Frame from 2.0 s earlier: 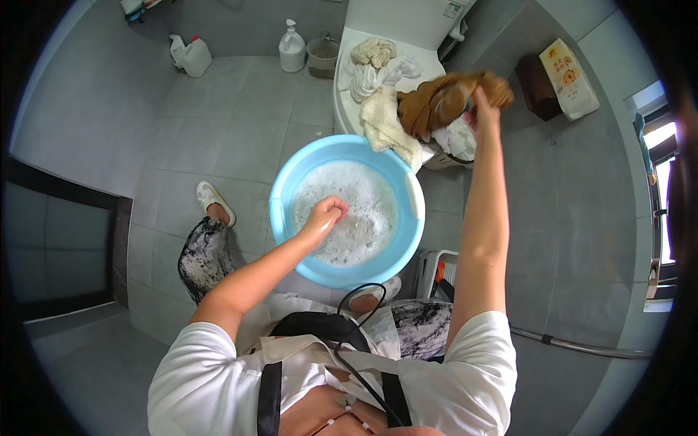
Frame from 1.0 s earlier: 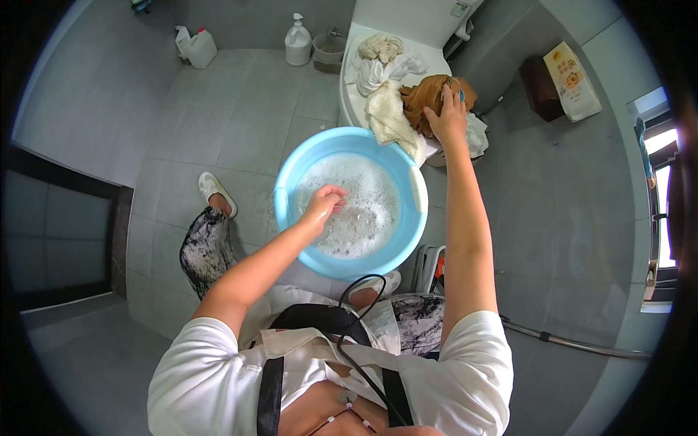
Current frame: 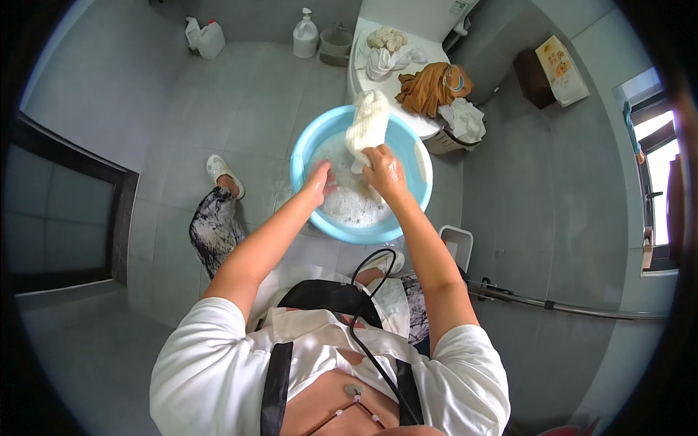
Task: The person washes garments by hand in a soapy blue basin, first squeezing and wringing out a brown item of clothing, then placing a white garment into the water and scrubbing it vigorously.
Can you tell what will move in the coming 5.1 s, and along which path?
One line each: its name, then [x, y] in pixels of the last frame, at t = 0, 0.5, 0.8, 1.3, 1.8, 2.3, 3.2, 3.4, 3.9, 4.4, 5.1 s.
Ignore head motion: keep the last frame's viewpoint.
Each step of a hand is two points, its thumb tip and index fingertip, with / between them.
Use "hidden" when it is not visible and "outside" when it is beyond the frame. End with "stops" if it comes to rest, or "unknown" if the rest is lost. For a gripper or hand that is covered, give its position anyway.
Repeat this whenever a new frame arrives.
cream-white knitted garment: [368, 129] [362, 168] [354, 163] [348, 165] [370, 169] [367, 165] [368, 168] [372, 174] [370, 154] [358, 178] [358, 177]
left hand: [330, 163]/[329, 161] [343, 176]/[344, 151] [342, 191]/[354, 166] [336, 194]/[339, 181] [338, 151]/[335, 154] [334, 146]/[358, 151] [354, 142]/[369, 146] [363, 145]/[374, 151] [320, 117]/[330, 122] [330, 172]/[332, 159] [336, 182]/[335, 174]
right hand: [370, 167]/[366, 152] [380, 197]/[376, 180] [365, 207]/[361, 181] [380, 192]/[379, 189] [386, 160]/[386, 150] [402, 154]/[395, 138] [370, 160]/[377, 153] [381, 152]/[384, 152] [422, 153]/[416, 143] [388, 197]/[388, 192] [378, 202]/[375, 196]

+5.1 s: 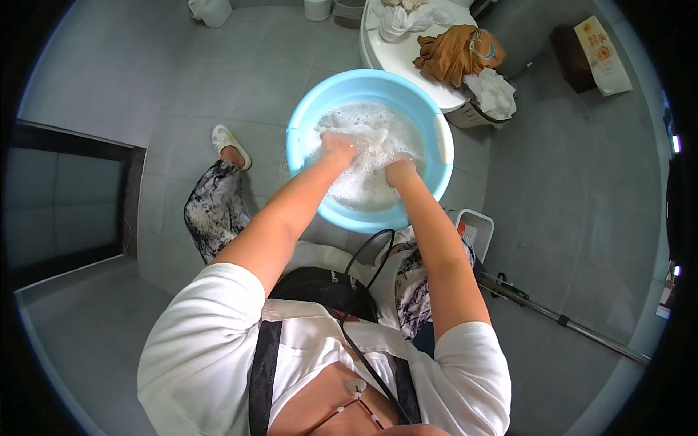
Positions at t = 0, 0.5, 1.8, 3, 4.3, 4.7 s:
cream-white knitted garment: [371, 150] [371, 145] [390, 131] [360, 128] [384, 124] [381, 137]
left hand: [346, 156]/[346, 146] [352, 121]/[355, 130] [379, 105]/[385, 114] [324, 85]/[347, 98] [332, 85]/[334, 80] [346, 140]/[346, 124]
right hand: [392, 179]/[389, 172] [388, 150]/[387, 130] [385, 134]/[396, 119] [418, 137]/[415, 128] [432, 115]/[423, 118] [418, 120]/[428, 103]

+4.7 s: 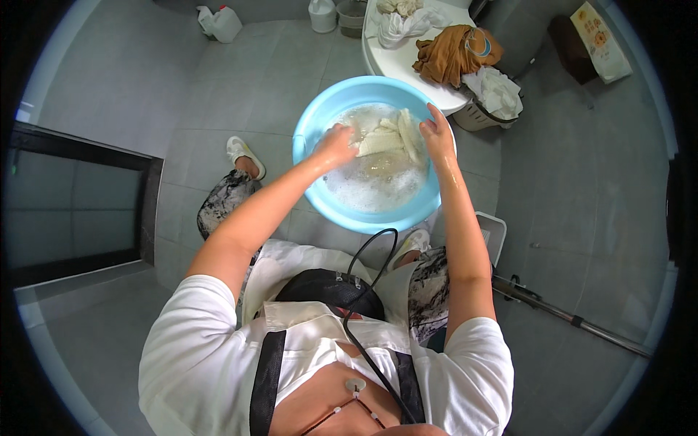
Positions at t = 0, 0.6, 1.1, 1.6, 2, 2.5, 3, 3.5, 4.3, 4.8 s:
cream-white knitted garment: [385, 142] [373, 135] [389, 112] [383, 148] [385, 151] [380, 152] [403, 114] [392, 148] [365, 146] [382, 152]
left hand: [352, 146]/[351, 131] [365, 97]/[374, 106] [379, 77]/[397, 79] [358, 116]/[363, 109] [366, 163]/[340, 129] [329, 147]/[338, 134] [333, 39]/[343, 33] [337, 106]/[341, 97] [340, 144]/[337, 141] [353, 148]/[359, 150]
right hand: [420, 123]/[429, 105] [406, 159]/[403, 156] [383, 149]/[384, 142] [422, 134]/[411, 130] [415, 151]/[414, 155] [449, 111]/[450, 114] [518, 66]/[519, 75] [439, 144]/[447, 140] [396, 170]/[399, 163] [385, 158]/[387, 140]

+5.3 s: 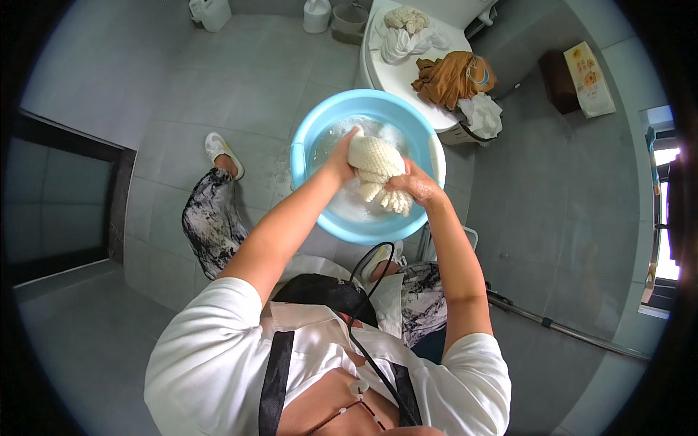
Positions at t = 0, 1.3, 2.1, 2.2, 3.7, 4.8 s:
left hand: [356, 127]/[376, 135] [347, 131]/[356, 136] [361, 146]/[366, 144] [359, 147]/[363, 143] [361, 137]/[364, 128] [362, 191]/[366, 185]
right hand: [388, 187]/[376, 161] [373, 164]/[375, 134] [370, 160]/[373, 148] [371, 161]/[375, 149] [362, 174]/[366, 155] [369, 169]/[378, 154]

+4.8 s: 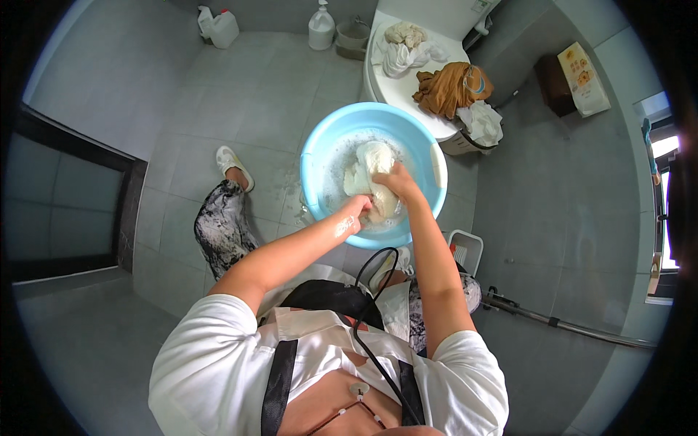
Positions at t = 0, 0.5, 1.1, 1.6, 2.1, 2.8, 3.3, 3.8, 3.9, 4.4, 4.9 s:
cream-white knitted garment: [373, 177] [359, 188] [367, 176] [368, 177] [352, 180] [362, 176] [377, 171] [374, 177] [372, 180] [381, 172] [380, 170]
left hand: [369, 201]/[372, 196] [344, 176]/[340, 174] [360, 149]/[376, 151] [363, 160]/[371, 158] [335, 155]/[330, 150] [356, 153]/[375, 155] [359, 150]/[373, 147] [365, 149]/[377, 148] [367, 152]/[381, 156] [371, 147]/[374, 148] [375, 153]/[370, 147]
right hand: [375, 179]/[383, 166] [365, 202]/[372, 187] [372, 201]/[365, 175] [374, 178]/[377, 163] [375, 198]/[372, 182] [371, 182]/[369, 166] [386, 169]/[387, 155] [383, 202]/[390, 162] [387, 206]/[375, 176] [383, 175]/[392, 163] [398, 164]/[396, 158]

